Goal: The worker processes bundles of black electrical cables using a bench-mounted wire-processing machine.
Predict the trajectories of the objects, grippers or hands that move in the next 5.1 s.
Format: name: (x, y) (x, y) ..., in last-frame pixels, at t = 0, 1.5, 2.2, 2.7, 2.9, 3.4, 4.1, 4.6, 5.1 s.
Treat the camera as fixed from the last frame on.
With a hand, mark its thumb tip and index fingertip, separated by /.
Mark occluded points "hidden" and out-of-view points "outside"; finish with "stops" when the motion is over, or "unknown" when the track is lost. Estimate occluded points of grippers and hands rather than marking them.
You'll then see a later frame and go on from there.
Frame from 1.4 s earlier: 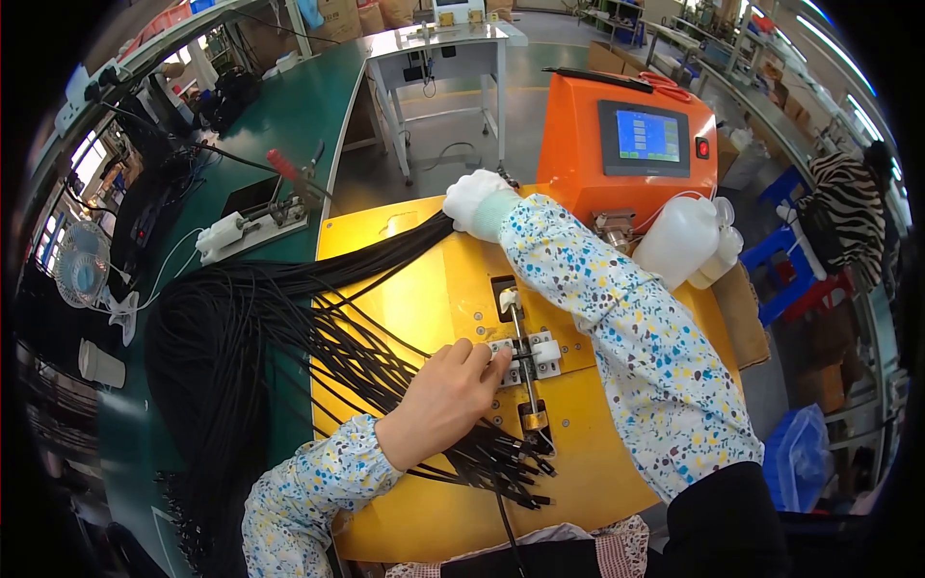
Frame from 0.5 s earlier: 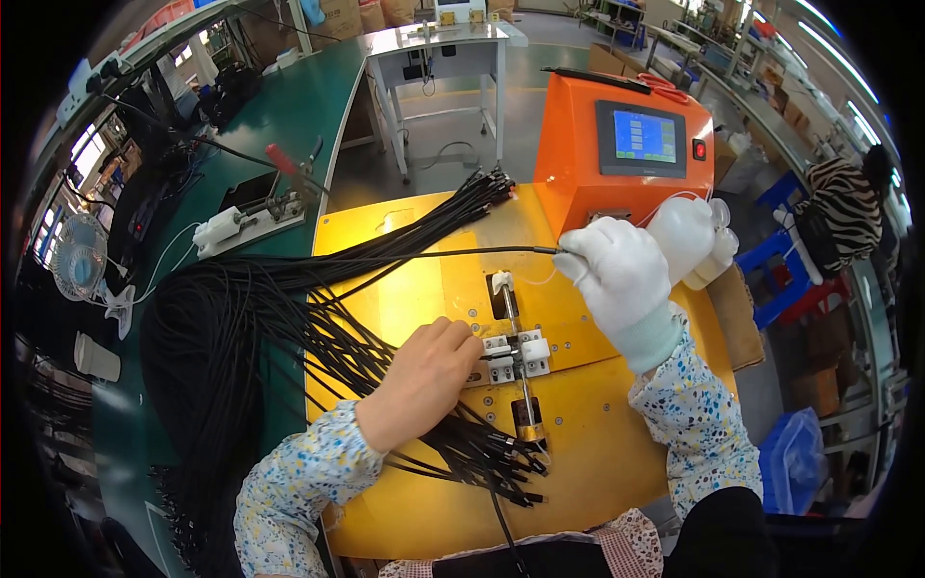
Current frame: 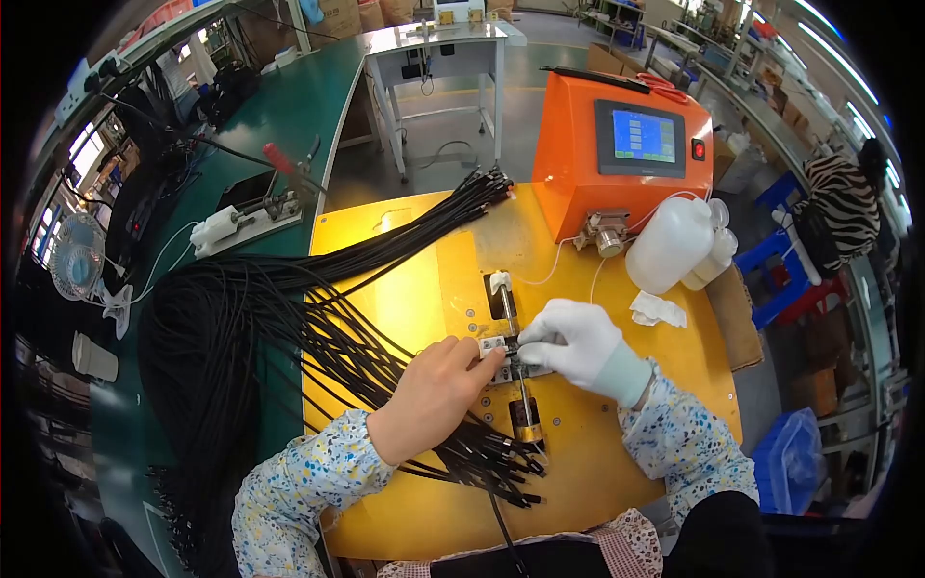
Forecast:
black cable: (510, 351) (485, 438) hidden hidden hidden hidden hidden hidden hidden
black cable: hidden (477, 294) (512, 348) (512, 354) (510, 354) (498, 356) hidden hidden hidden
black cable: hidden hidden hidden hidden hidden (496, 227) (507, 358) (514, 346) (520, 353)
left hand: (470, 382)/(498, 357) (461, 438)/(470, 424) (488, 373)/(494, 350) (480, 384)/(496, 351) (480, 384)/(495, 351) (471, 367)/(475, 352) (498, 377)/(494, 369) (486, 373)/(500, 349) (483, 383)/(506, 345)
right hand: (529, 349)/(532, 342) (523, 284)/(525, 277) (536, 352)/(534, 347) (468, 210)/(457, 202) (474, 209)/(469, 206) (537, 228)/(519, 214) (532, 358)/(528, 353) (536, 355)/(533, 348) (485, 222)/(491, 219)

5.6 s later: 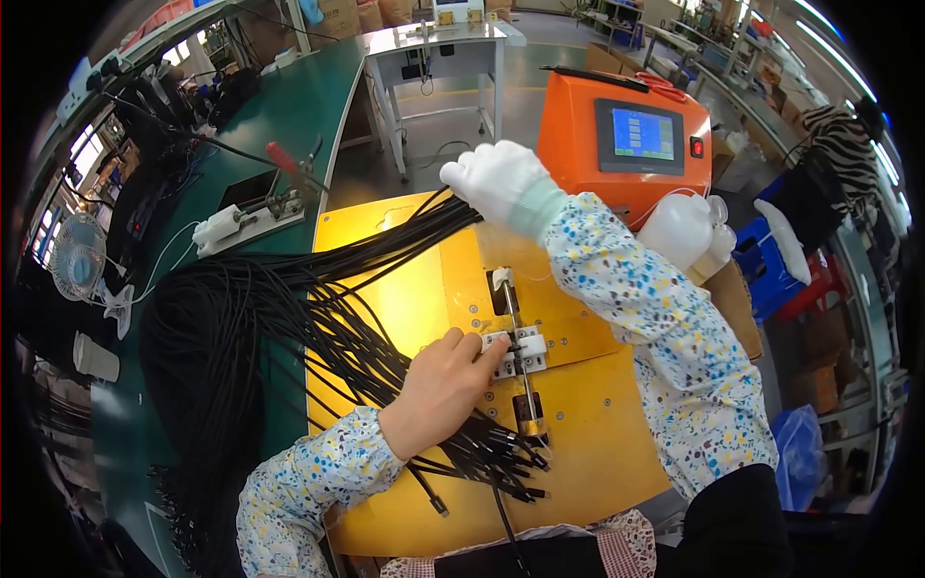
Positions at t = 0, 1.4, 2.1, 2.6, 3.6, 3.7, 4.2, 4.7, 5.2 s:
black cable: (437, 194) (493, 305) (509, 311) (512, 310) (517, 339) (518, 343) (511, 350) (514, 349) (499, 353)
crumpled white tissue: hidden (638, 296) (535, 349) (644, 306) stops
left hand: (476, 375)/(500, 337) (488, 330)/(486, 317) (501, 332)/(502, 318) (503, 333)/(505, 321) (502, 356)/(508, 340) (493, 362)/(506, 340) (478, 380)/(497, 341) (479, 377)/(505, 341) (472, 363)/(478, 343)
right hand: (474, 190)/(468, 185) (636, 307)/(652, 323) (535, 358)/(548, 364) (626, 365)/(634, 361) (544, 340)/(544, 335) (542, 346)/(543, 336) (483, 237)/(477, 222) (469, 211)/(470, 208) (477, 167)/(485, 157)

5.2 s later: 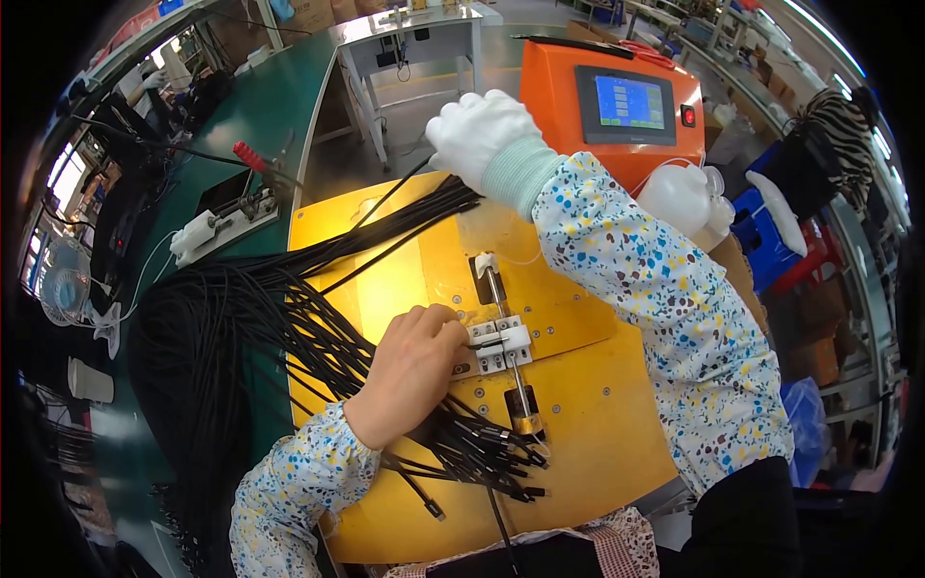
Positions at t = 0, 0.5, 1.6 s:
black cable: (421, 166) (465, 343) (499, 348)
left hand: (457, 356)/(462, 335) (487, 370)/(478, 319) (488, 357)/(484, 359)
right hand: (450, 149)/(457, 138) (508, 359)/(481, 345) (520, 349)/(510, 344)

